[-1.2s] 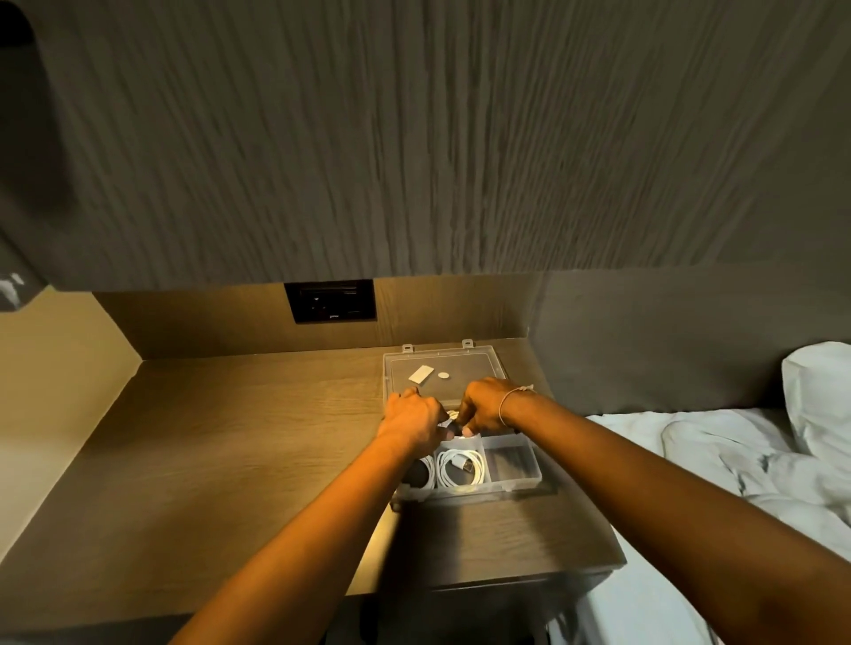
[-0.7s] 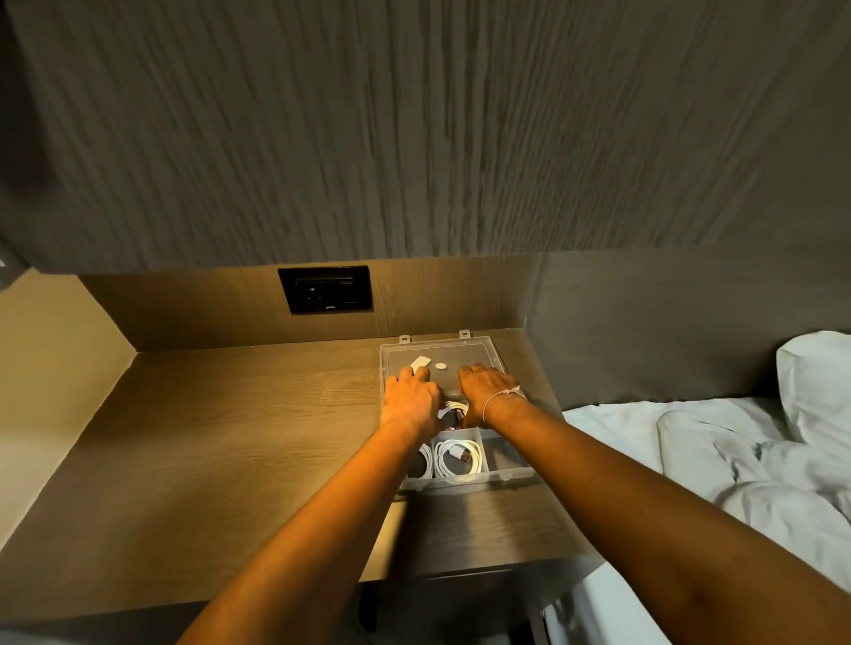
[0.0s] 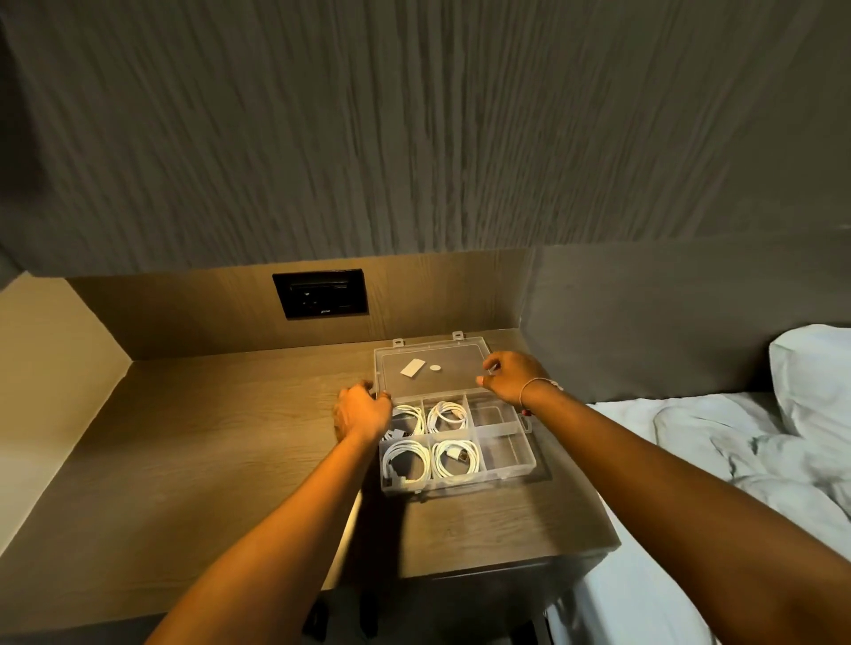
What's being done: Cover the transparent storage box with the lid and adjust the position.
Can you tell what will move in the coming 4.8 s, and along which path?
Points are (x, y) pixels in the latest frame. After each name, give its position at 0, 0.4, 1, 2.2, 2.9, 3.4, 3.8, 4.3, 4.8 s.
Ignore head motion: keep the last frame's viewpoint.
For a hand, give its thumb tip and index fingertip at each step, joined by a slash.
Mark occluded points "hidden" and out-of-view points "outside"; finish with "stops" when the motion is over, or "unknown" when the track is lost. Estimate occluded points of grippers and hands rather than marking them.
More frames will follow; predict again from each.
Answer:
transparent storage box with hinged lid: (452, 436) (454, 435) (454, 445) (454, 445) (456, 442) (454, 443) (453, 441) (451, 439) (453, 369)
left hand: (383, 393)/(372, 385) (390, 400)/(380, 390) (370, 411)/(385, 411) (402, 483)/(387, 451) (409, 492)/(412, 465) (409, 491)/(412, 459) (408, 495)/(413, 459) (414, 506)/(395, 454) (428, 422)/(410, 381)
right hand: (477, 378)/(482, 368) (498, 377)/(495, 383) (519, 420)/(508, 387) (499, 487)/(520, 445) (498, 486)/(495, 446) (499, 488)/(496, 450) (497, 490)/(496, 447) (495, 496)/(496, 450) (488, 413)/(492, 377)

